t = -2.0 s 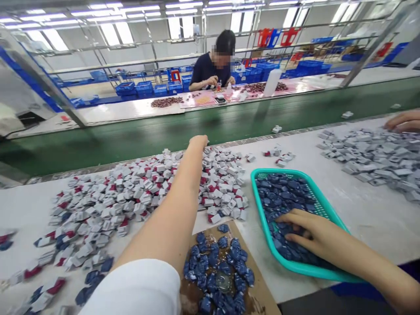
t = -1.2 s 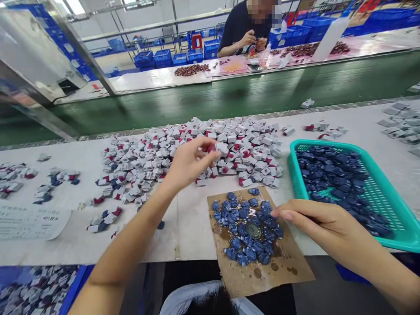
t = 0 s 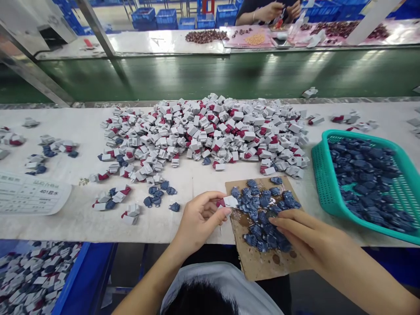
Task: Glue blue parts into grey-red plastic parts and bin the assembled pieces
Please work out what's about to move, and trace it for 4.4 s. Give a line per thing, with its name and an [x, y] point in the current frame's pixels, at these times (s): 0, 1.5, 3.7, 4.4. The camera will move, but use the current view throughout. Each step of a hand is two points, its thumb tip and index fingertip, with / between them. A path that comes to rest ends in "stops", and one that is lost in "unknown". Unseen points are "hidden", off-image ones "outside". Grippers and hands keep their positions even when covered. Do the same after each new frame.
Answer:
grey-red plastic part: [228, 202] [253, 231] hidden hidden
blue plastic part: [274, 219] [268, 235] hidden hidden
grey-red plastic part: [310, 92] [310, 92] [244, 90] [228, 160]
blue plastic part: hidden hidden [299, 223] [276, 218]
left hand: [232, 209]/[226, 200] [281, 260]/[247, 228] [238, 98]/[239, 92] [238, 156]/[234, 153]
right hand: [284, 228]/[267, 223] [274, 232]/[272, 243] [310, 240]/[289, 226] [284, 222]/[272, 219]

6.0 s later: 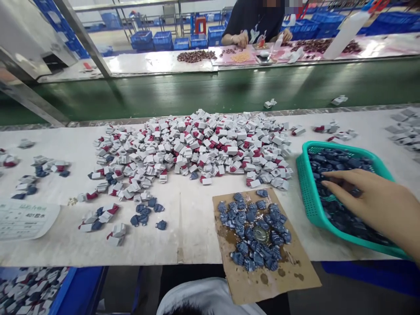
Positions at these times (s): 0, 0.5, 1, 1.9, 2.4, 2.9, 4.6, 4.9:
grey-red plastic part: hidden hidden [210, 181] [217, 210] [222, 221] [219, 224] hidden hidden
blue plastic part: hidden hidden [304, 231] [262, 233] [262, 236] hidden hidden hidden
right hand: [327, 182]/[324, 180] [327, 196]/[330, 193] [304, 241]/[288, 222] [268, 240]/[254, 233] [263, 242]/[266, 244] unknown

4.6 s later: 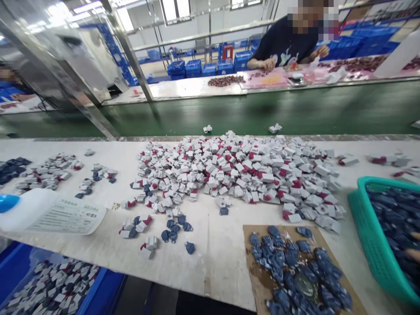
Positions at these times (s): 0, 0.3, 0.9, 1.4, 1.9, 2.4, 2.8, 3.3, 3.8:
grey-red plastic part: [207, 129] [207, 129] [195, 126] [195, 124] [212, 229] [230, 251] [231, 245] [230, 245] [244, 268]
blue plastic part: hidden hidden hidden [342, 302] [338, 309] [305, 284] [310, 286] [307, 286] [309, 289]

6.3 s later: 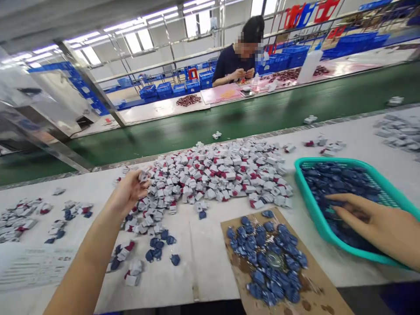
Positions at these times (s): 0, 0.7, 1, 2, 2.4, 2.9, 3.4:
grey-red plastic part: [143, 177] [238, 275] [232, 274] [250, 276] [242, 268] [164, 273] [208, 260]
blue plastic part: hidden [272, 263] [271, 261] [257, 288] [248, 279] [172, 267] hidden
left hand: [149, 170]/[149, 174] [243, 285]/[241, 267] [236, 285]/[229, 269] [250, 292]/[240, 273] [245, 278]/[236, 267] [157, 277]/[176, 269] [208, 268]/[203, 253]
right hand: [334, 201]/[327, 200] [272, 267]/[281, 278] [270, 266]/[284, 280] [251, 280]/[261, 295] [241, 267]/[259, 290] unknown

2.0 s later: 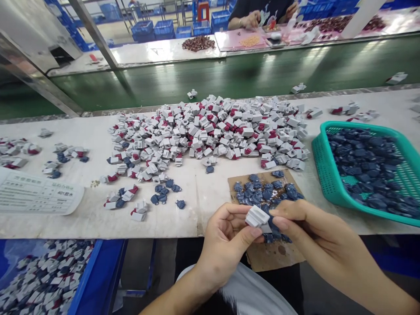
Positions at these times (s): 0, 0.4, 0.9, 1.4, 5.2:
grey-red plastic part: [258, 218] [249, 212] [172, 210] [215, 203] hidden
blue plastic part: [274, 224] [261, 218] [182, 205] hidden hidden
grey-red plastic part: [192, 94] [192, 94] [192, 94] [192, 94] [236, 131]
left hand: [269, 225]/[253, 213] [261, 216]/[246, 210] [168, 210]/[185, 209] [221, 207]/[213, 197] [268, 129]/[243, 137]
right hand: [272, 217]/[274, 230] [259, 207]/[267, 228] unknown

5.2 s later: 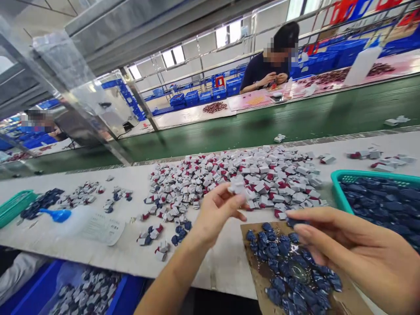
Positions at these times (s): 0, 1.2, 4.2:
grey-red plastic part: [238, 187] [253, 238] hidden
blue plastic part: [295, 223] [266, 238] hidden
left hand: [251, 194]/[243, 193] [270, 243]/[264, 234] [249, 261]/[246, 254]
right hand: [290, 224]/[284, 218] [287, 205]/[273, 212] [301, 279]/[301, 282]

